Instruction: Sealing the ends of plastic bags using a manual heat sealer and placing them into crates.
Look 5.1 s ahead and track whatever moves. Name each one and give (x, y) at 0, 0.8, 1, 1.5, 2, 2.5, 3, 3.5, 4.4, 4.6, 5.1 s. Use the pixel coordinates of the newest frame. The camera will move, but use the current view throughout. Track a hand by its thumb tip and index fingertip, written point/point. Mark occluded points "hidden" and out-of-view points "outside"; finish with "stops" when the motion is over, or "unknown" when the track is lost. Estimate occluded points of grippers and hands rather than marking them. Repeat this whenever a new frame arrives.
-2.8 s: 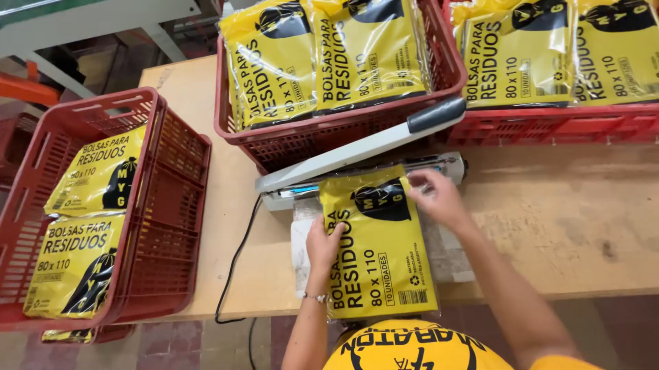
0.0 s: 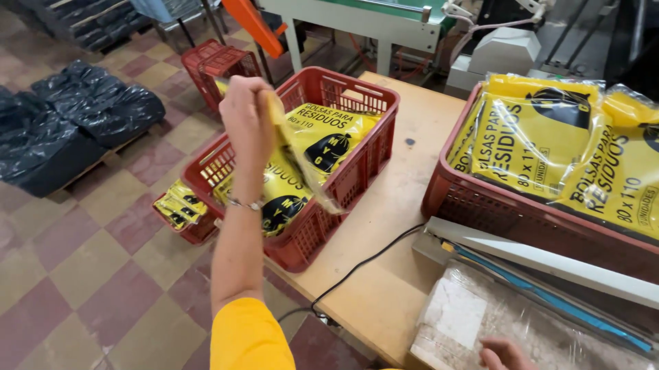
manual heat sealer with hinged arm: (546, 283) (546, 283) (546, 283) (546, 283) (546, 283) (546, 283) (546, 283) (536, 286) (531, 291) (529, 292) (526, 289)
yellow pack of garbage bags: (288, 149) outside outside (504, 363) (500, 364) (511, 367) (523, 365) outside (506, 365) (509, 366) (519, 368)
left hand: (261, 83)/(268, 94) (485, 278)/(483, 279) (480, 279)/(478, 277) (466, 267)/(463, 263) (461, 266)/(458, 263) (513, 304)/(511, 294) outside/(548, 325) outside/(547, 323) (472, 308)/(456, 302) (465, 300)/(459, 304) (497, 318)/(473, 302)
right hand: (484, 350)/(480, 345) outside (597, 358)/(591, 357) (586, 327)/(595, 327) (583, 326)/(582, 324) (580, 324)/(581, 323) (624, 297)/(621, 295) (563, 273)/(574, 286) (548, 282)/(563, 283) (547, 282)/(562, 285) (546, 279)/(558, 286)

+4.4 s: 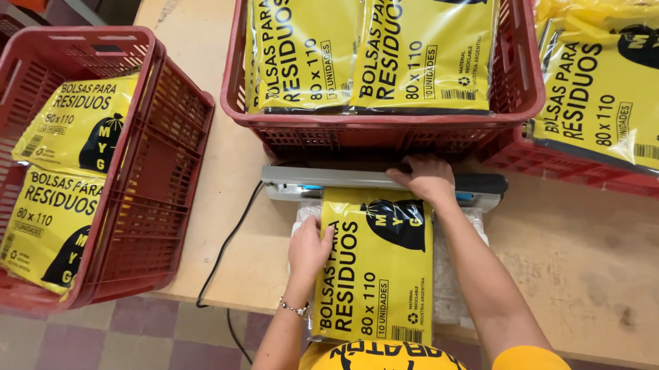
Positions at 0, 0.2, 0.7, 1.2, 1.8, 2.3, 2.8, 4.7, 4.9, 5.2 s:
yellow pack of garbage bags: (375, 265) (375, 266) (376, 269) (379, 266) (396, 261) (454, 272) (495, 280) hidden hidden hidden
left hand: (335, 230)/(324, 230) (324, 229)/(323, 233) (347, 237)/(328, 229) (347, 236)/(331, 228) (356, 259)/(347, 262) (395, 246)/(391, 235) (420, 215)/(417, 221) (96, 145)/(96, 158) (129, 150)/(124, 159) (153, 155)/(151, 162)
right hand: (389, 173)/(406, 165) (389, 173)/(406, 165) (387, 172)/(404, 168) (401, 168)/(399, 164) (432, 292)/(439, 271) (489, 310)/(498, 292) (531, 316)/(540, 303) unknown

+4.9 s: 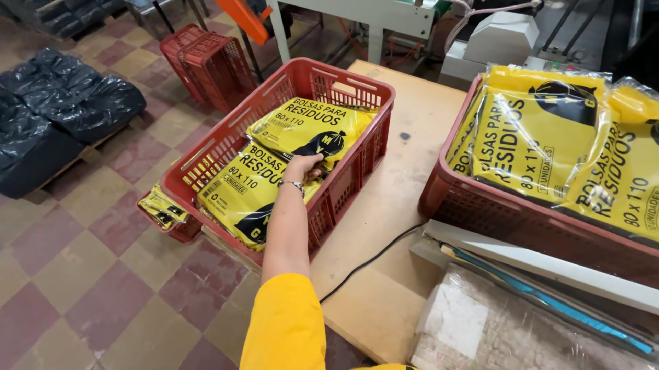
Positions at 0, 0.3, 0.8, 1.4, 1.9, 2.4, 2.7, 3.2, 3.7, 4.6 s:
yellow pack of garbage bags: (311, 128) (312, 132) (300, 113) outside outside outside outside (500, 368) (506, 369) outside
left hand: (323, 161)/(308, 165) (331, 171)/(322, 175) (262, 63)/(251, 76) outside (438, 295)/(476, 301) (480, 297)/(474, 301) (466, 282)/(462, 281) (458, 272)/(452, 269) stops

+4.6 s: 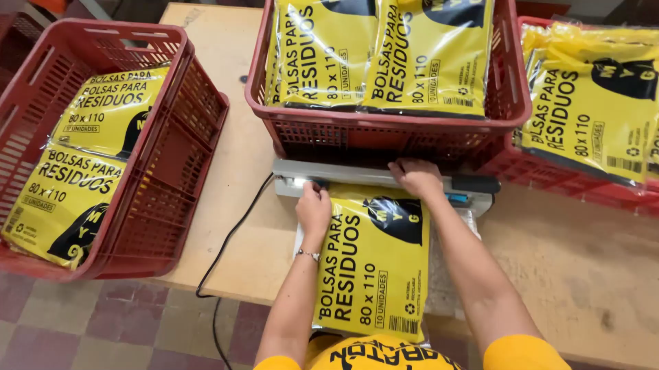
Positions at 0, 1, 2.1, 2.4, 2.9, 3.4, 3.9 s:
yellow pack of garbage bags: (373, 262) (374, 262) (373, 254) (374, 255) (407, 257) (466, 268) (519, 291)
left hand: (324, 191)/(320, 190) (343, 221)/(324, 212) (352, 217)/(325, 208) (347, 219)/(334, 220) (372, 242)/(361, 240) (434, 222)/(433, 203) (527, 224)/(529, 227)
right hand: (389, 165)/(399, 168) (390, 171)/(397, 171) (411, 154)/(400, 150) (415, 226)/(426, 209) (436, 292)/(443, 279) (504, 313)/(510, 296) (556, 335)/(551, 315)

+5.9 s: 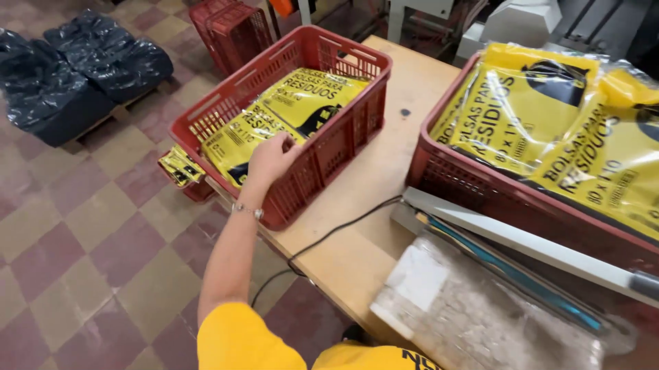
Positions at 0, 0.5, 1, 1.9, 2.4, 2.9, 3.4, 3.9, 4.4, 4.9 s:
yellow pack of garbage bags: (242, 147) (249, 148) (254, 130) (470, 355) (459, 345) (458, 338) (460, 337) (459, 338) stops
left hand: (300, 150)/(295, 150) (297, 148)/(303, 142) (233, 89)/(239, 83) (451, 269)/(449, 276) (445, 253)/(436, 255) (434, 245)/(428, 245) (441, 243)/(435, 241) (436, 246)/(436, 243) (437, 243)/(426, 244) (435, 242)/(426, 244)

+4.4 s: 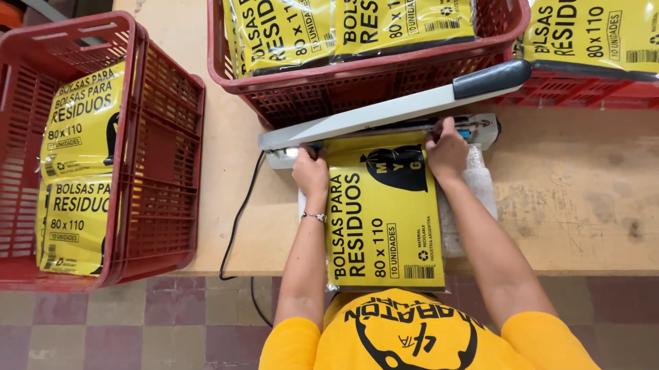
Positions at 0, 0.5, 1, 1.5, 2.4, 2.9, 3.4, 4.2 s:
manual heat sealer with hinged arm: (386, 119) (386, 119) (377, 122) (378, 135) (380, 136) (380, 136) (381, 134) (380, 120)
left hand: (323, 150)/(315, 158) (320, 151)/(315, 158) (319, 149)/(315, 157) (320, 150)/(315, 157) (342, 170)/(319, 161) (339, 170)/(323, 162) (341, 169)/(324, 160) (356, 178)/(349, 178)
right hand: (431, 137)/(438, 131) (427, 130)/(429, 127) (373, 89)/(389, 90) (380, 112)/(397, 115) (375, 122)/(393, 117) (376, 123)/(393, 117) (376, 118)/(392, 114) (429, 207)/(443, 185)

